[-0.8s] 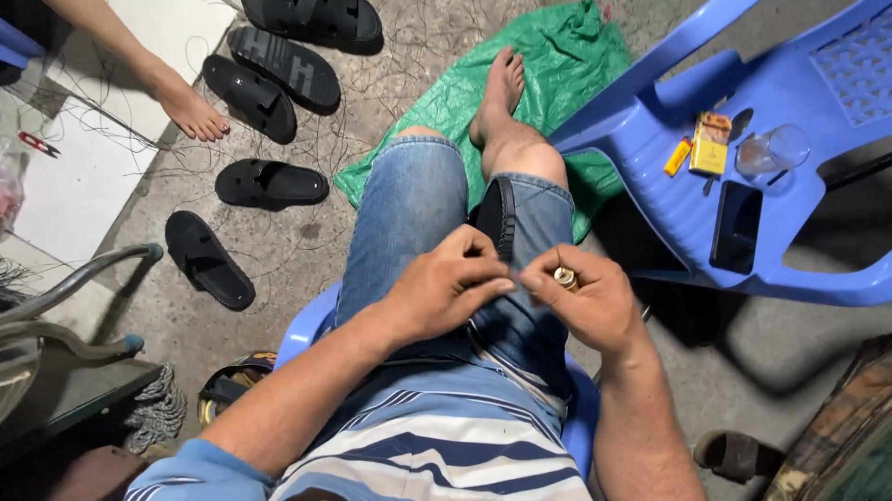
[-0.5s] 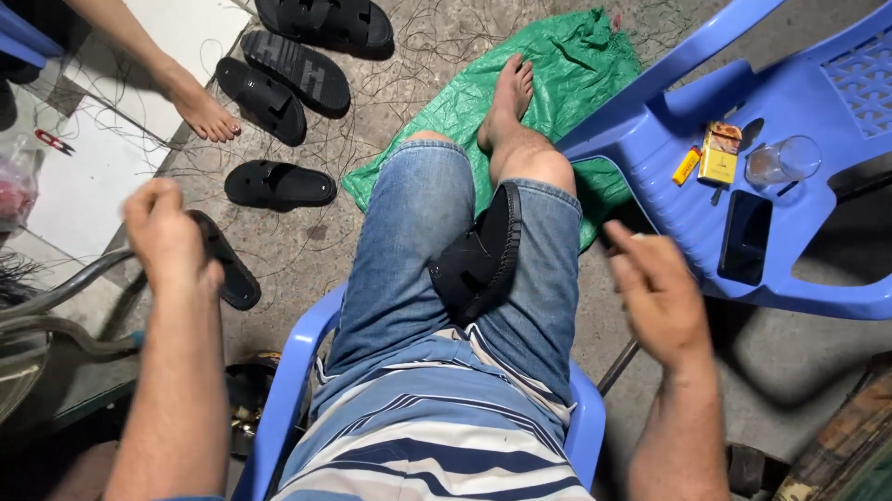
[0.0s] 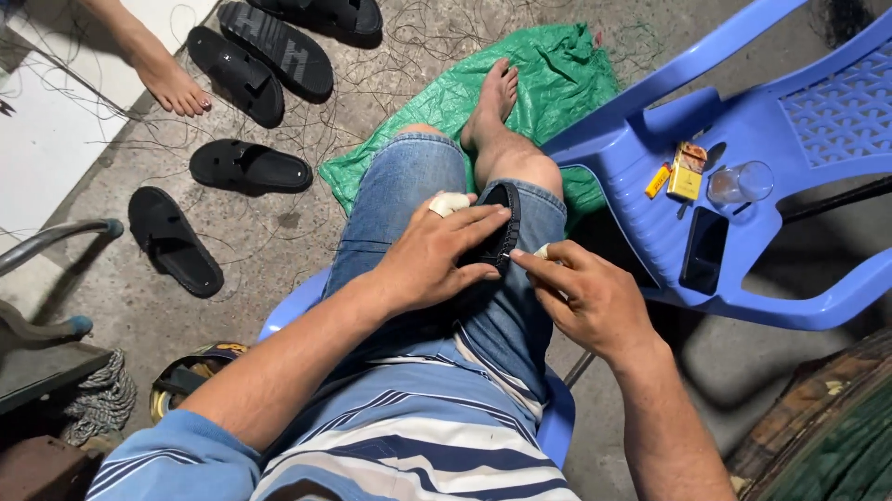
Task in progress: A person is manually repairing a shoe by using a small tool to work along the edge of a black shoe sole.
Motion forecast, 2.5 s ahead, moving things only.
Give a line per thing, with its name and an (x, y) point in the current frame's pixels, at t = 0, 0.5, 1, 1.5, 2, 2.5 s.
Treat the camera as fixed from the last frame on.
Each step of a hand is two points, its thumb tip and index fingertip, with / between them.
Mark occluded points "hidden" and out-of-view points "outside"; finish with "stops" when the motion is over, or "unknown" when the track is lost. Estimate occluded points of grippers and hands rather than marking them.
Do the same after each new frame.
black slide sandal: (482, 245) (500, 235) (516, 229) (515, 223) (519, 235) (528, 234)
small stitching awl: (535, 255) (555, 252) (561, 254) (555, 246) (546, 254) (547, 252)
left hand: (497, 276)/(507, 213) (513, 269)/(522, 213) (528, 269)/(539, 214) (529, 265)/(537, 207) (495, 263)/(500, 256) (497, 258)/(499, 254)
right hand: (534, 283)/(517, 259) (554, 275)/(535, 254) (556, 274)/(541, 254) (547, 260)/(538, 242) (541, 272)/(530, 253) (538, 273)/(529, 252)

